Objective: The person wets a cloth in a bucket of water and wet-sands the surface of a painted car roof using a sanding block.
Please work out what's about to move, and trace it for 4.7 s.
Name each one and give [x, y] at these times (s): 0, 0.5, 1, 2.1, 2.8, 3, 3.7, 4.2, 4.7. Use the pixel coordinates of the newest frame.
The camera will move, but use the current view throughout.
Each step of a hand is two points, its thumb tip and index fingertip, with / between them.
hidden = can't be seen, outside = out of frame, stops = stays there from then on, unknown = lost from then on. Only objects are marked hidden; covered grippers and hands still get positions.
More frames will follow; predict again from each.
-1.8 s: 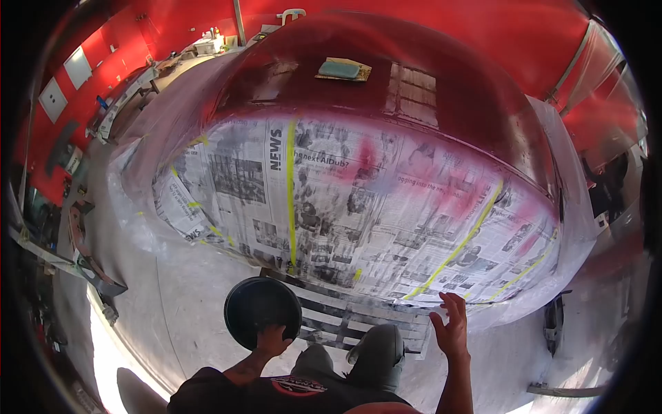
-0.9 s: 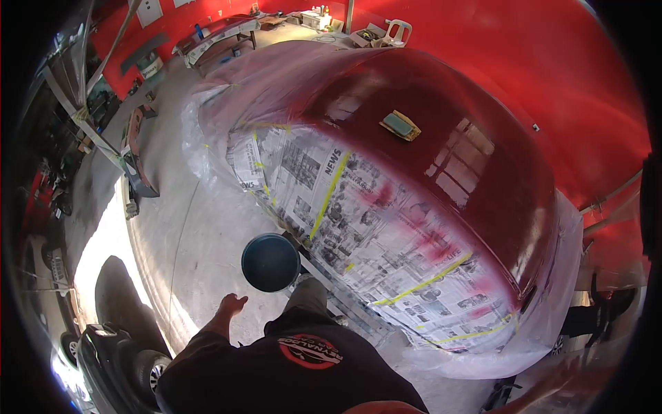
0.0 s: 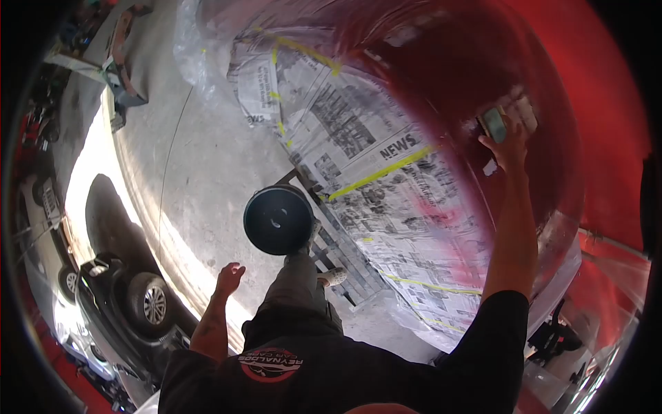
green and yellow sanding block: [494, 124] [487, 128] [490, 148] hidden hidden hidden hidden hidden hidden
yellow cloth: hidden hidden hidden hidden [276, 233] [279, 231] [275, 242] [275, 247] [268, 253]
left hand: [244, 268]/[238, 264] [254, 266]/[248, 263] [268, 260]/[255, 248] [289, 232]/[288, 228] [263, 227]/[272, 224] [270, 230]/[273, 225] [263, 235]/[270, 233] [261, 236]/[265, 235] [249, 244]/[256, 243]
right hand: [482, 138]/[505, 113] [487, 137]/[493, 121] [485, 151]/[491, 143] [461, 142]/[464, 136] [474, 148]/[479, 140] [476, 147]/[484, 142] [485, 145]/[482, 144] [488, 148]/[490, 138] [482, 150]/[489, 142]

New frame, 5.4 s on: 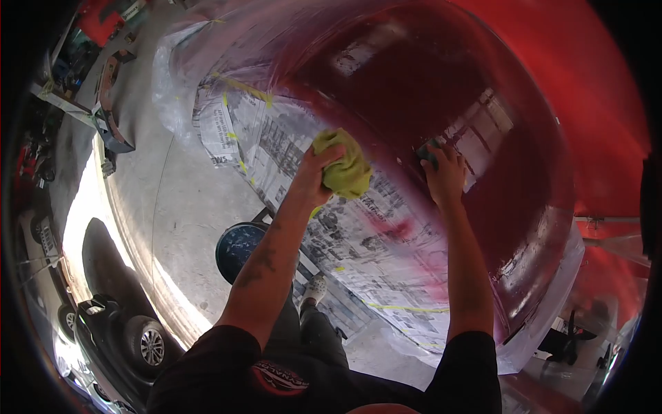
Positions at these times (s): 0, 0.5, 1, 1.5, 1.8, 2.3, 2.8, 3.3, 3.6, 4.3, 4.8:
green and yellow sanding block: [431, 154] [375, 97] [338, 73] [326, 58] [326, 54] [314, 64] [311, 63] [320, 54] [319, 55] [358, 99] [345, 91]
yellow cloth: [343, 164] [294, 170] [229, 261] [230, 255] [224, 266] [229, 276] [228, 276] [230, 275] [228, 278] [221, 283] [220, 270]
left hand: [336, 150]/[339, 141] [293, 159]/[290, 150] [233, 251]/[228, 246] [233, 246]/[227, 241] [229, 255]/[223, 251] [234, 267]/[226, 263] [234, 266]/[226, 263] [234, 264]/[226, 261] [232, 268]/[224, 266] [226, 272]/[218, 270] [227, 263]/[215, 256]
right hand: [424, 160]/[430, 145] [371, 111]/[371, 96] [338, 85]/[335, 74] [322, 74]/[319, 63] [319, 66]/[318, 57] [311, 70]/[311, 61] [306, 71]/[308, 63] [313, 65]/[314, 56] [314, 63]/[315, 56] [353, 105]/[347, 92] [340, 100]/[333, 88]

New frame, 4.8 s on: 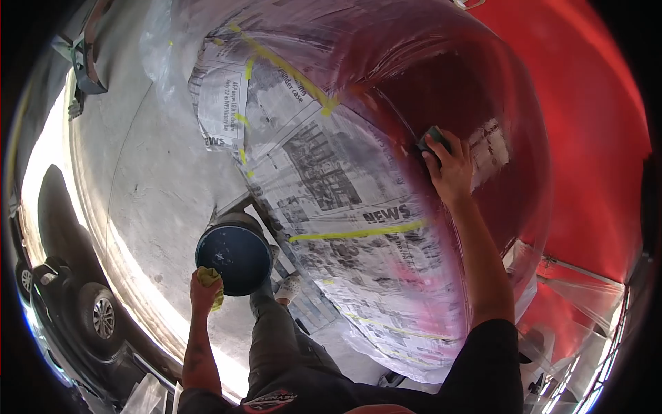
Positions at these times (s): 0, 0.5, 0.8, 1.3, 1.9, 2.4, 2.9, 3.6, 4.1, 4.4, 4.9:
green and yellow sanding block: [435, 143] [457, 196] [428, 132] [472, 232] [469, 235] [471, 215] [467, 180] [466, 204] [480, 156] [482, 238] [466, 193]
yellow cloth: [211, 287] [216, 291] [215, 296] [211, 289] [212, 279] [213, 285] [217, 274] [220, 274] [220, 280] [212, 292] [216, 289]
left hand: [220, 281]/[203, 268] [225, 286]/[212, 272] [225, 293]/[212, 277] [223, 284]/[210, 268] [225, 278]/[210, 260] [227, 284]/[210, 264] [231, 276]/[213, 253] [233, 276]/[216, 252] [233, 283]/[214, 260] [226, 293]/[208, 272] [230, 293]/[211, 271]
right hand: [423, 148]/[423, 132] [447, 202]/[451, 187] [421, 147]/[426, 132] [464, 242]/[470, 225] [461, 241]/[469, 225] [461, 222]/[471, 206] [460, 195]/[469, 178] [459, 220]/[469, 201] [475, 175]/[482, 158] [471, 242]/[480, 228] [459, 204]/[468, 188]

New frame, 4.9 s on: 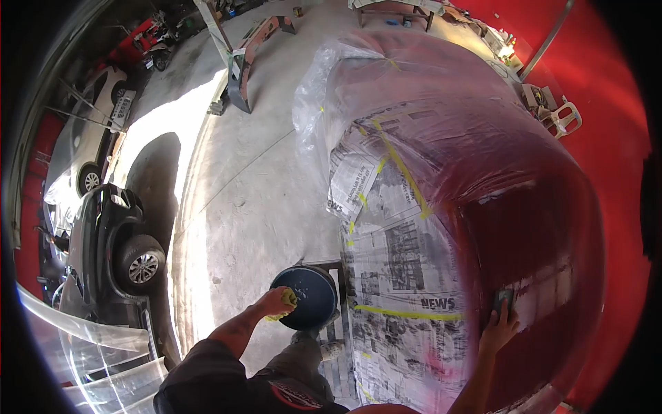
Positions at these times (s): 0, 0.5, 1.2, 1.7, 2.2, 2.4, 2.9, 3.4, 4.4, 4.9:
green and yellow sanding block: [504, 303] [502, 255] [487, 242] [496, 377] [503, 297] [505, 358] [500, 404] outside [503, 393] [514, 288]
yellow cloth: [283, 303] [291, 305] [282, 310] [265, 308] [287, 298] [279, 296] [252, 330] [267, 327] [262, 341] [256, 338]
left hand: [292, 311]/[288, 290] [299, 314]/[295, 292] [291, 318]/[288, 295] [277, 314]/[272, 293] [297, 306]/[299, 285] [289, 304]/[292, 282] [266, 335]/[268, 312] [287, 327]/[290, 309] [275, 346]/[272, 324] [268, 346]/[263, 326]
right hand: [496, 311]/[507, 299] [495, 266]/[505, 254] [481, 259]/[491, 246] [484, 378]/[500, 368] [491, 308]/[504, 299] [492, 363]/[506, 357] [490, 406]/[500, 407] outside [492, 398]/[506, 393] [504, 293]/[515, 284]

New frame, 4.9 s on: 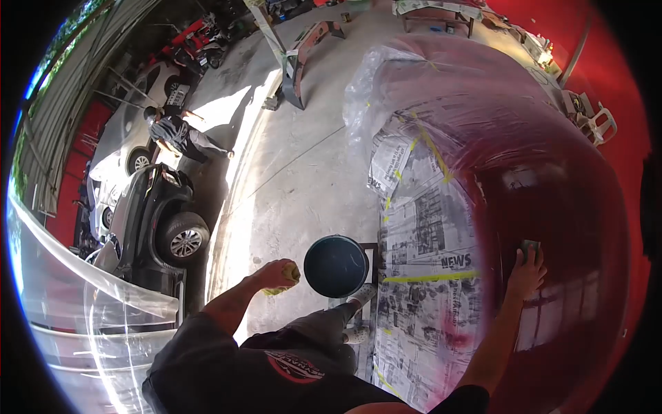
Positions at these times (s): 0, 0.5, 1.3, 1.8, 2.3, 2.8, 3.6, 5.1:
green and yellow sanding block: [531, 253] hidden hidden [509, 220] [508, 193] [511, 173] [505, 174] [498, 172]
yellow cloth: [284, 276] [294, 263] [308, 263] [306, 269] [317, 265] [309, 270] [303, 275] [310, 275]
left hand: [293, 285]/[293, 267] [303, 271]/[301, 253] [313, 272]/[313, 254] [313, 274]/[314, 258] [323, 271]/[323, 254] [316, 275]/[315, 259] [310, 279]/[309, 264] [317, 279]/[314, 263]
right hand: [520, 256]/[531, 248] [511, 263]/[520, 253] [512, 224]/[519, 212] [505, 220]/[513, 210] [504, 197]/[510, 187] [504, 180]/[508, 172] [499, 181]/[504, 171] [494, 169]/[500, 165]

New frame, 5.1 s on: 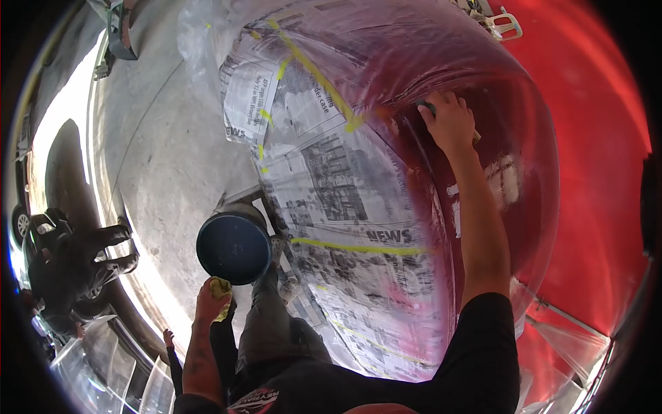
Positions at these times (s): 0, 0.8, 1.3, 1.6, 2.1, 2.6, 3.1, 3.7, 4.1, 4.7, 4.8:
green and yellow sanding block: [432, 109] [430, 110] [433, 143] [421, 122] [436, 106] [438, 117] [421, 121] [461, 100] [461, 99] [458, 97] [466, 92]
yellow cloth: [220, 296] [221, 296] [216, 296] [222, 292] [223, 301] [222, 294] [226, 291] [217, 288] [221, 278] [226, 280] [228, 279]
left hand: [230, 297]/[214, 278] [230, 296]/[217, 277] [225, 297]/[211, 278] [231, 294]/[216, 274] [231, 302]/[217, 283] [232, 295]/[218, 277] [236, 292]/[222, 274] [226, 288]/[213, 271] [229, 282]/[217, 262] stops
right hand: [427, 105]/[434, 98] [420, 111]/[428, 105] [423, 146]/[427, 134] [413, 126]/[418, 117] [427, 109]/[435, 101] [431, 123]/[438, 113] [424, 123]/[429, 108] [451, 105]/[457, 95] [452, 104]/[456, 91] [459, 100]/[462, 87] [462, 97]/[464, 85]

